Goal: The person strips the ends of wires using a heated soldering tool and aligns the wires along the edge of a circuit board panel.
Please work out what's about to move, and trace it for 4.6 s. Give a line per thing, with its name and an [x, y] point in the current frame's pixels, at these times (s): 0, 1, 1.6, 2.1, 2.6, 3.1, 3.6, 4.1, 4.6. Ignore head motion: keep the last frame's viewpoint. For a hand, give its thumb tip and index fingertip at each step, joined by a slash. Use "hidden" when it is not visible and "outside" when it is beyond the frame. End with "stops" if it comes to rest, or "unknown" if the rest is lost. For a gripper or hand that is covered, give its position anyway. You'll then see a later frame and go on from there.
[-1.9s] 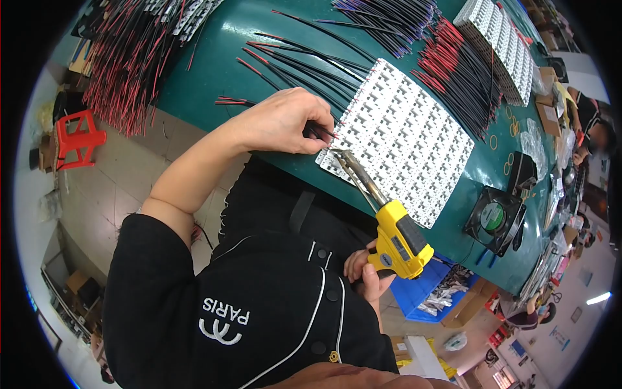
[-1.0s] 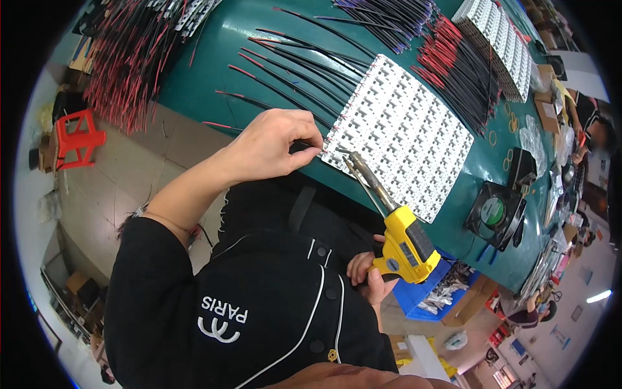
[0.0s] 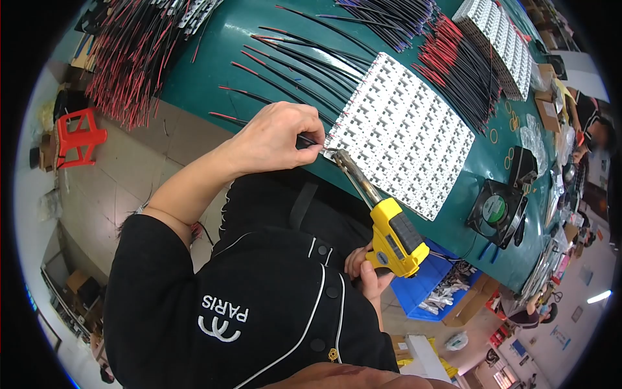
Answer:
yellow soldering gun: [393, 231] [393, 234] [395, 235] [396, 234] [405, 235] [394, 231] [407, 236] [451, 229] [483, 211]
right hand: [361, 264]/[367, 239] [362, 265]/[366, 244] [362, 267]/[367, 246] [364, 264]/[370, 239] [374, 264]/[377, 233] [364, 262]/[370, 232] [375, 264]/[379, 233] [423, 256]/[420, 223] [459, 223]/[462, 195]

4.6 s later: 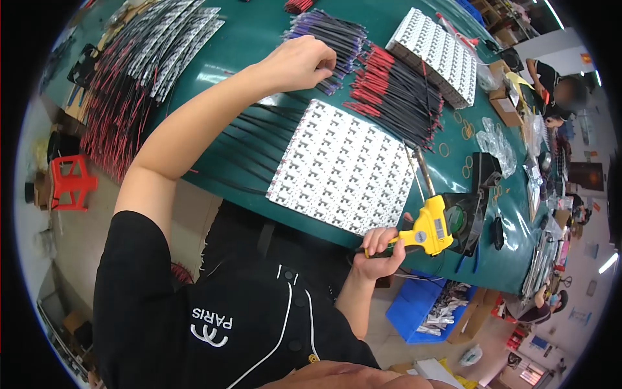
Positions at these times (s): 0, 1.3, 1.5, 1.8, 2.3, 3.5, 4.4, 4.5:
bunch of black wires with red tips: hidden [414, 81] [414, 79] [413, 77] [388, 6] [280, 50] [281, 4] [251, 4]
left hand: [325, 74]/[326, 68] [413, 102]/[426, 88] [413, 101]/[419, 89] [421, 88]/[423, 83] outside [303, 66]/[308, 48] [300, 1]/[296, 6] outside

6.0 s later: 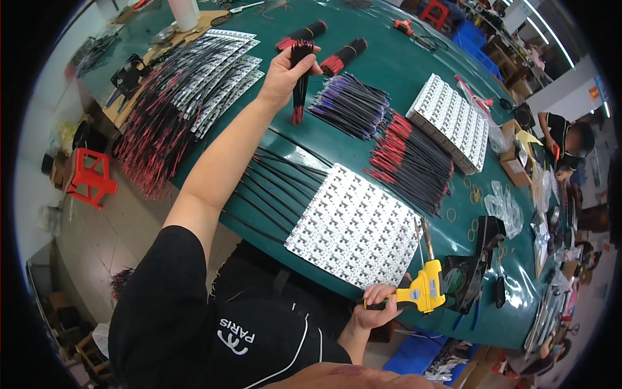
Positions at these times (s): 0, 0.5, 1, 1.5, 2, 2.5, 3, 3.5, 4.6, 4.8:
yellow soldering gun: [428, 284] [428, 284] [428, 284] [424, 272] [413, 261] [401, 251] [405, 251] [408, 248] [416, 246] [395, 242]
bunch of black wires with red tips: [301, 78] [303, 79] [313, 103] [297, 162] [291, 161] [273, 108] [286, 116] [299, 154] stops
left hand: [312, 56]/[318, 52] [312, 53]/[319, 49] [345, 106]/[348, 101] [332, 177]/[334, 168] [325, 172]/[331, 164] [301, 110]/[308, 104] [323, 125]/[334, 121] [332, 164]/[336, 158] [325, 163]/[330, 155] [326, 165]/[331, 158]
right hand: [396, 294]/[409, 275] [395, 294]/[408, 275] [397, 294]/[408, 275] [398, 297]/[405, 270] [382, 284]/[391, 260] [378, 276]/[381, 250] [384, 276]/[384, 251] [387, 272]/[388, 248] [387, 267]/[401, 247] [372, 263]/[383, 245]

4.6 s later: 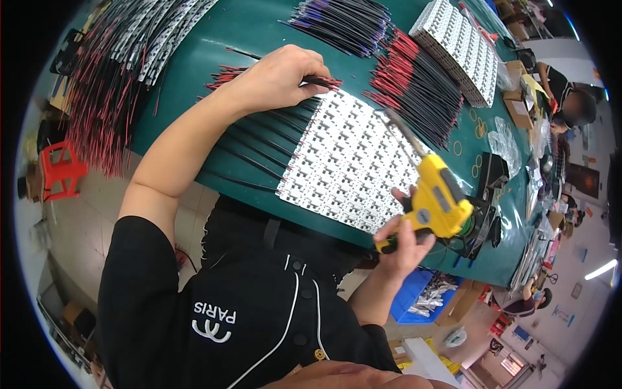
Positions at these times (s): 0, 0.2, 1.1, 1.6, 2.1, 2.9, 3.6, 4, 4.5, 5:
yellow soldering gun: [437, 194] [413, 187] [434, 183] [414, 177] [410, 173] [410, 177] [408, 176] [404, 173] [419, 182] [417, 188]
bunch of black wires with red tips: [277, 79] [278, 81] [259, 18] [306, 84] [305, 84] [305, 84] [307, 76] [311, 74] [311, 73] [303, 38]
left hand: [320, 88]/[326, 78] [321, 90]/[327, 81] [312, 18]/[312, 6] [347, 95]/[348, 85] [341, 97]/[343, 86] [341, 98]/[344, 86] [342, 95]/[344, 86] [338, 94]/[347, 83] [338, 94]/[347, 85] [333, 35]/[333, 30]
right hand: [405, 219]/[418, 193] [387, 214]/[396, 188] [410, 201]/[405, 177] [391, 198]/[388, 179] [384, 195]/[381, 186] [387, 198]/[386, 180] [382, 198]/[380, 187] [378, 197]/[382, 184] [394, 201]/[389, 180] [394, 206]/[388, 183]

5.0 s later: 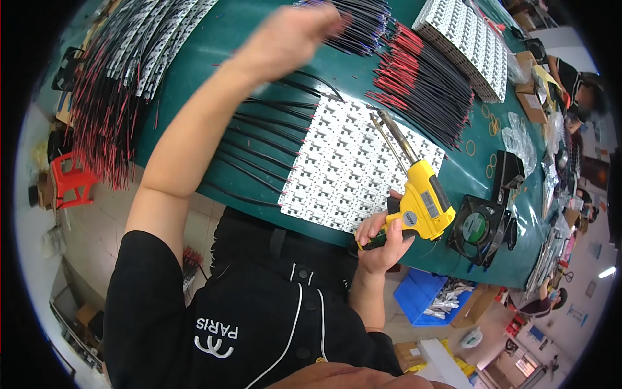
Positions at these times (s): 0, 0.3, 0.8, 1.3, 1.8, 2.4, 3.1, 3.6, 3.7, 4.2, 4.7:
yellow soldering gun: [425, 196] [424, 197] [419, 200] [415, 198] [418, 199] [412, 198] [405, 194] [413, 202] [410, 201] [405, 195] [406, 196]
bunch of black wires with red tips: [292, 41] [290, 59] [288, 101] [290, 101] [263, 50] [288, 99] stops
left hand: [323, 34]/[323, 30] [328, 54]/[332, 45] [339, 105]/[338, 91] [335, 105]/[337, 93] [310, 46]/[315, 38] [335, 109]/[333, 96] stops
right hand: [400, 218]/[394, 192] [399, 219]/[395, 193] [393, 222]/[391, 198] [387, 220]/[385, 196] [391, 220]/[389, 196] [383, 221]/[381, 204] [376, 218]/[374, 206] [384, 222]/[385, 200] [384, 222]/[385, 201] [375, 220]/[375, 206] [377, 220]/[380, 198]

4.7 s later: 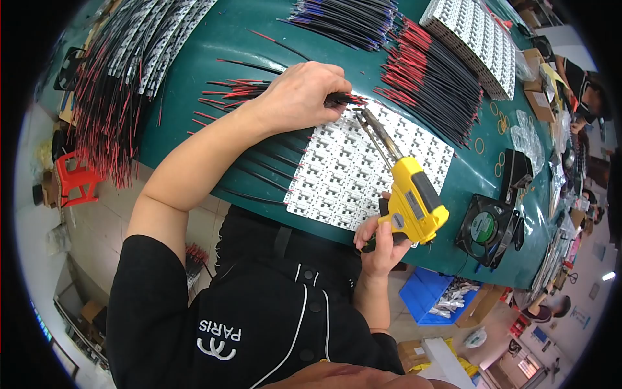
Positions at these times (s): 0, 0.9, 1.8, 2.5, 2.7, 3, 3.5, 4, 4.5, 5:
yellow soldering gun: [415, 195] [415, 196] [420, 200] [431, 206] [431, 206] [430, 205] [430, 206] [428, 211] [414, 208] [411, 206]
bunch of black wires with red tips: [296, 93] [298, 89] [295, 91] [288, 112] [287, 111] [288, 104] [287, 112] stops
left hand: [338, 107]/[343, 92] [337, 106]/[347, 94] [338, 97]/[349, 89] [339, 111]/[339, 92] [338, 115]/[343, 99] [340, 111]/[339, 100] [339, 120]/[343, 106] [339, 115]/[334, 103] [337, 118]/[332, 105] [334, 121]/[335, 107]
right hand: [386, 220]/[388, 198] [385, 221]/[384, 207] [393, 222]/[392, 198] [403, 228]/[401, 201] [402, 228]/[401, 200] [399, 229]/[400, 200] [399, 228]/[399, 200] [398, 233]/[396, 210] [385, 233]/[383, 215] [383, 231]/[382, 213]

